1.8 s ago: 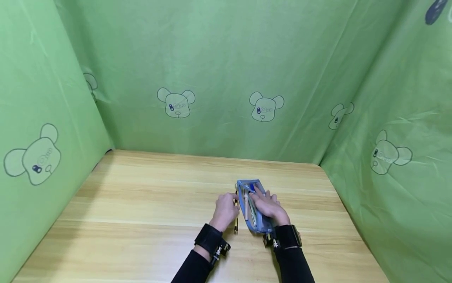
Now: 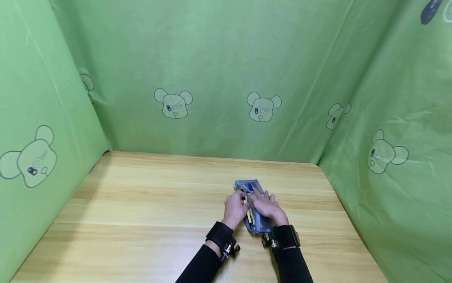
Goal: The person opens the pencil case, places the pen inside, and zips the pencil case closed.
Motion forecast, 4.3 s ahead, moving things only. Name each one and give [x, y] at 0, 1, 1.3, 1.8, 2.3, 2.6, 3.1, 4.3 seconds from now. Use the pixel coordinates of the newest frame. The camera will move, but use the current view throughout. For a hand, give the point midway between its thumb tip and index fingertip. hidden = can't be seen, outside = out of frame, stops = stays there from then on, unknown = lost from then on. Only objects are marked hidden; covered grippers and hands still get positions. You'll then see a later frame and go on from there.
yellow and black pen: [246, 208] [250, 211] [253, 216] [253, 219] [254, 219] [254, 219] hidden hidden

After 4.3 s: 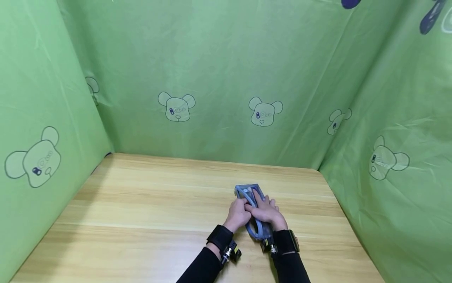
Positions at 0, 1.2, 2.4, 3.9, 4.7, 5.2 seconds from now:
left hand: [251, 210] [240, 200] [235, 185] [238, 189] stops

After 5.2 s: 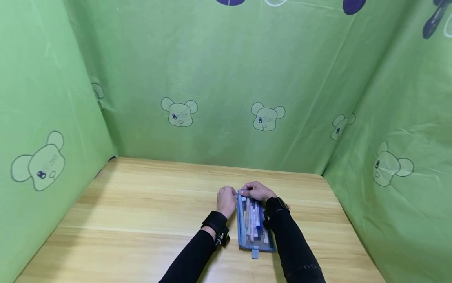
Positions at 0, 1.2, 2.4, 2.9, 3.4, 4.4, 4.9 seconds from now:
left hand: [237, 196] [236, 200] [235, 207] [235, 210] [234, 213] [233, 221] [233, 223]

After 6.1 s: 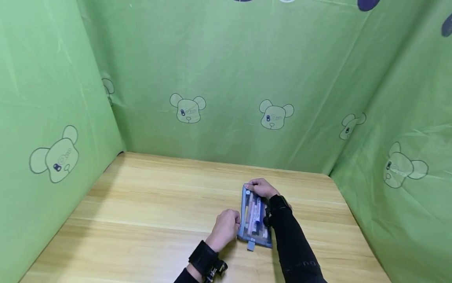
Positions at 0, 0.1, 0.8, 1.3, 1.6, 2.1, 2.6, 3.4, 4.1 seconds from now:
left hand: [237, 227] [237, 227] [238, 230] [237, 234] [237, 235] [238, 239] [238, 242] [235, 222] [206, 153]
right hand: [249, 188] [249, 188] [249, 187] [248, 187] [248, 188] [248, 189] [248, 189] [253, 183] [274, 134]

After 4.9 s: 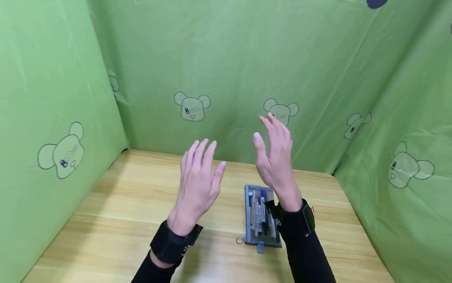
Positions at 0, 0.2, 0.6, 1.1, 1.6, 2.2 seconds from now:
left hand: [221, 153] [227, 165] [234, 191] [228, 208] [227, 209] [211, 201]
right hand: [260, 127] [258, 140] [251, 166] [234, 191] [235, 199] [252, 199]

